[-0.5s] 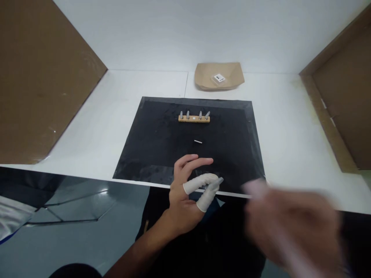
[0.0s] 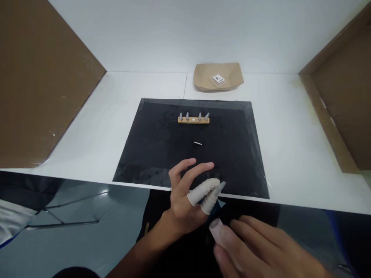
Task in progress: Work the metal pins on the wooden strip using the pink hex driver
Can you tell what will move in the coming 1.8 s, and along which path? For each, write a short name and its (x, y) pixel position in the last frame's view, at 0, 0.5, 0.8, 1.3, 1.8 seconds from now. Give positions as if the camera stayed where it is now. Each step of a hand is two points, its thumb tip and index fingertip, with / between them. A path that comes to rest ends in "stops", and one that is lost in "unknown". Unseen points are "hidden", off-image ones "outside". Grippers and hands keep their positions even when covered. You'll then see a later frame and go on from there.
pink pen-shaped driver: (223, 241) (227, 224) (228, 217) (226, 211) (217, 209)
metal pin with grey tip: (221, 187) (207, 161) (194, 121) (195, 119) hidden
left hand: (214, 184)/(217, 184) (203, 160)/(205, 160) (191, 126)/(193, 125) (192, 121)/(195, 120) unknown

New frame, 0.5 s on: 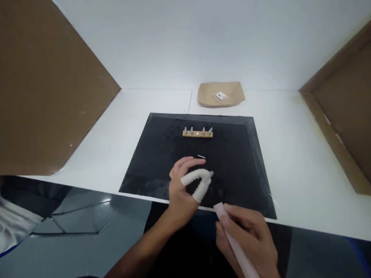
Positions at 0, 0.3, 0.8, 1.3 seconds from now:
pink pen-shaped driver: (230, 245) (232, 237) (230, 230) (221, 227)
metal pin with grey tip: (210, 175) (199, 135) (199, 132) hidden
left hand: (206, 174)/(209, 175) (195, 140)/(197, 139) (196, 135)/(199, 133) unknown

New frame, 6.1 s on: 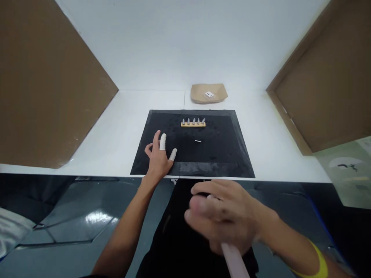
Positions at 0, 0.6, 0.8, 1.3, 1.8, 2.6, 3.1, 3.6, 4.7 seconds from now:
pink pen-shaped driver: hidden (250, 165) (241, 137) (227, 120) (227, 119) (227, 119) (226, 120) (226, 123) (240, 152)
metal pin with grey tip: (198, 121) (198, 121) (198, 121) (198, 121) (199, 123) (186, 143) (182, 146) (184, 147) (198, 153)
left hand: (173, 149)/(166, 133) (176, 145)/(170, 127) (186, 136)/(182, 116) (199, 128)/(197, 120) (198, 125)/(197, 124) (187, 143)/(188, 144) (186, 152)/(183, 142) (184, 148)/(184, 147) (200, 154)/(199, 153)

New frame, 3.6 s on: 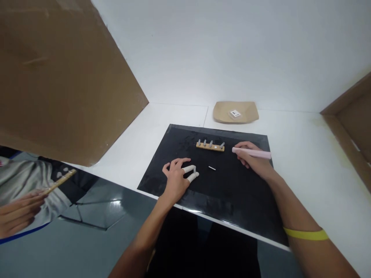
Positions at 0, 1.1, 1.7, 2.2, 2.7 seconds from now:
pink pen-shaped driver: (252, 153) (263, 221) (226, 258) outside (240, 258)
metal pin with grey tip: (195, 171) (207, 189) (208, 206) (205, 211) (206, 205)
left hand: (195, 172)/(196, 170) (208, 192)/(209, 189) (207, 210)/(208, 208) (204, 209)/(206, 210) (195, 200)/(203, 206)
right hand: (235, 148)/(236, 148) (221, 204)/(218, 200) (194, 260)/(200, 239) outside/(200, 263) (208, 263)/(208, 262)

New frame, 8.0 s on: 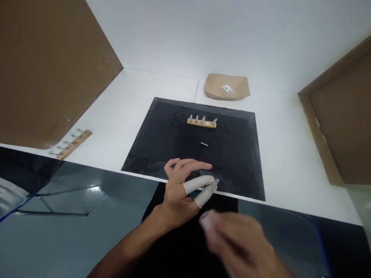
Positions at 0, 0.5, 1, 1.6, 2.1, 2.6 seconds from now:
pink pen-shaped driver: (216, 236) (233, 237) (253, 239) (252, 232) (287, 225) (252, 225)
metal pin with grey tip: (216, 183) (217, 184) (216, 182) (218, 181) (221, 182) (216, 165)
left hand: (211, 180)/(213, 182) (216, 183)/(215, 184) (212, 180)/(214, 181) (208, 181)/(213, 182) (221, 184)/(221, 182) (215, 165)/(216, 164)

